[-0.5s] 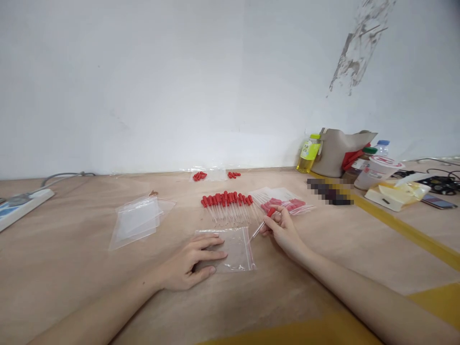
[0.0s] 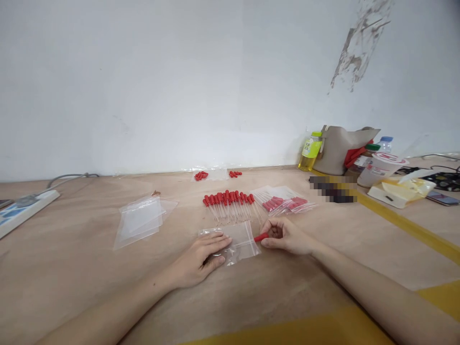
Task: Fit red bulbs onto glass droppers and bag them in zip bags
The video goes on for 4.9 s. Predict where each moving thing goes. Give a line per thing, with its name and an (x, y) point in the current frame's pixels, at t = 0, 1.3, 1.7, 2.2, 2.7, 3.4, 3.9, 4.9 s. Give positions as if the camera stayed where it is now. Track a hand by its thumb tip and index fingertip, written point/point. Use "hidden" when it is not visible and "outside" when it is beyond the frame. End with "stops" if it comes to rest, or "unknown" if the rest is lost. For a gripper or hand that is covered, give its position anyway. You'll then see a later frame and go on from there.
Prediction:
clear zip bag: (230, 243) (235, 245) (239, 247) (238, 243) stops
glass dropper with red bulb: (252, 241) (242, 257) (243, 251) stops
glass dropper with red bulb: hidden (255, 206) (255, 206) (254, 201) (281, 207) (264, 230) (248, 245) (240, 246)
left hand: (224, 259)/(235, 241) (220, 270)/(231, 252) (216, 266)/(232, 254) (220, 268)/(233, 248) (220, 264)/(232, 251) (220, 264)/(229, 241) (220, 263)/(230, 242) (219, 264)/(232, 250)
right hand: (264, 245)/(267, 238) (265, 251)/(265, 254) (263, 207)/(263, 205) (254, 201)/(253, 194) (278, 204)/(281, 198) (268, 230)/(265, 227) (262, 238)/(261, 233) (256, 204)/(255, 199)

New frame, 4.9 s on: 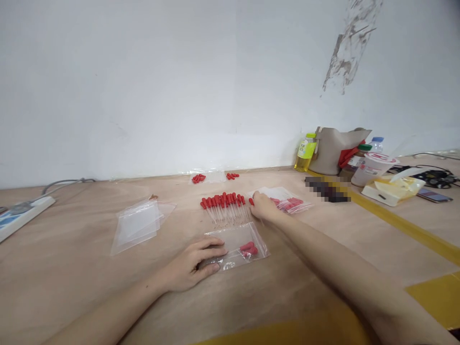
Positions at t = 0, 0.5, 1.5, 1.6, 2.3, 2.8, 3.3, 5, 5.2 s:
glass dropper with red bulb: (254, 208) (274, 205) (238, 241) (237, 242) (237, 242) (237, 242) (237, 242) hidden hidden
glass dropper with red bulb: hidden hidden hidden (244, 206) (257, 200) (267, 195) (262, 219) (236, 242) (236, 242)
glass dropper with red bulb: hidden hidden hidden hidden hidden (250, 206) hidden hidden (263, 197)
left hand: (217, 266)/(230, 252) (218, 267)/(230, 252) (218, 266)/(227, 239) (217, 266)/(228, 244) (217, 267)/(225, 251) (217, 266)/(227, 250) stops
right hand: (253, 206)/(253, 200) (274, 199)/(273, 189) (257, 234)/(253, 234) (261, 224)/(257, 224) unknown

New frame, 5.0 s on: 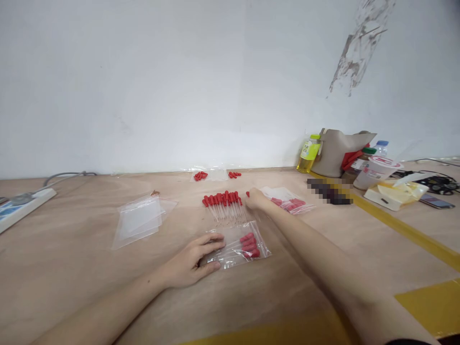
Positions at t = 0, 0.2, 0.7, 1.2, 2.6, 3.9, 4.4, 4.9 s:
clear zip bag: (238, 244) (239, 245) (240, 247) hidden (247, 247) (271, 201) stops
clear zip bag: hidden hidden hidden hidden (140, 221) (145, 209) (237, 254) (239, 252)
glass dropper with red bulb: hidden (266, 197) (266, 217) (253, 225) (241, 238) hidden hidden hidden
glass dropper with red bulb: hidden hidden hidden hidden (243, 208) (243, 207) (248, 200) (271, 218)

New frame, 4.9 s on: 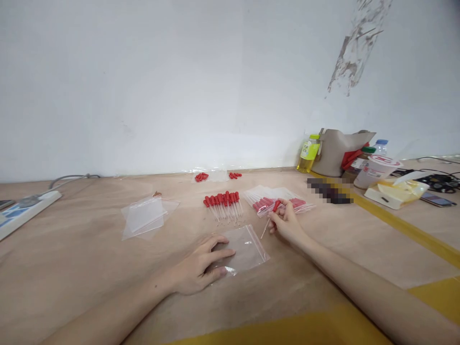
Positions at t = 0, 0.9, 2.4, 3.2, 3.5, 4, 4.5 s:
glass dropper with red bulb: (271, 218) (256, 238) (242, 244) stops
glass dropper with red bulb: hidden (243, 205) (244, 201) (256, 231) (246, 239) (239, 239) (239, 239)
left hand: (224, 271)/(236, 253) (226, 270)/(236, 242) (222, 259)/(232, 248) (221, 258)/(230, 239) (222, 258)/(232, 241) (221, 258)/(232, 246) (223, 258)/(235, 248)
right hand: (267, 213)/(276, 200) (265, 242)/(265, 231) (245, 202)/(245, 195) (265, 227)/(266, 226) (259, 234)/(258, 233) (255, 213)/(254, 212) (242, 205)/(242, 199)

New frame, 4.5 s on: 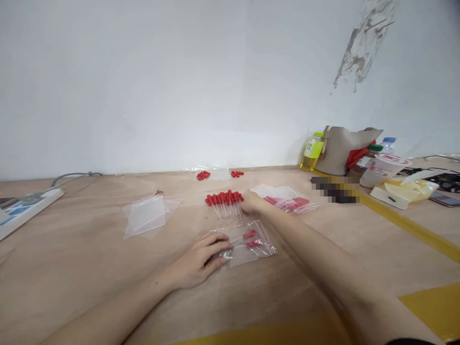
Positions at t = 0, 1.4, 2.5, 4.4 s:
glass dropper with red bulb: (242, 204) (241, 235) stops
glass dropper with red bulb: hidden (247, 204) hidden (244, 246)
glass dropper with red bulb: hidden (243, 206) (243, 206) (249, 197)
right hand: (244, 204)/(245, 197) (263, 234)/(258, 228) unknown

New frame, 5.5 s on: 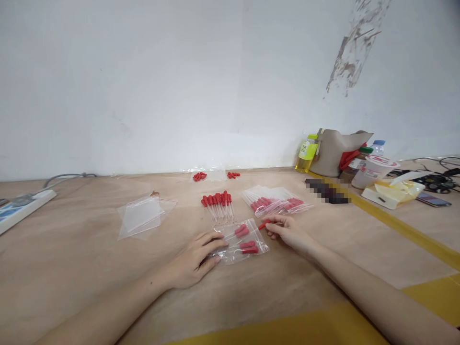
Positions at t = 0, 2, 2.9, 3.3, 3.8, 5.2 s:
clear zip bag: (239, 241) (263, 201) stops
clear zip bag: (140, 216) (142, 211) (229, 251) (230, 251) (230, 253) (233, 243)
glass dropper with red bulb: hidden (232, 205) (229, 204) (250, 192) (264, 215) (234, 245)
left hand: (218, 258)/(231, 245) (151, 218)/(147, 223) (217, 272)/(228, 244) (215, 261)/(226, 243) (217, 262)/(227, 241) (216, 257)/(226, 241)
right hand: (264, 224)/(264, 222) (264, 202)/(274, 195) (223, 196)/(225, 196) (249, 182)/(252, 181) (267, 204)/(275, 206) (253, 227)/(248, 231)

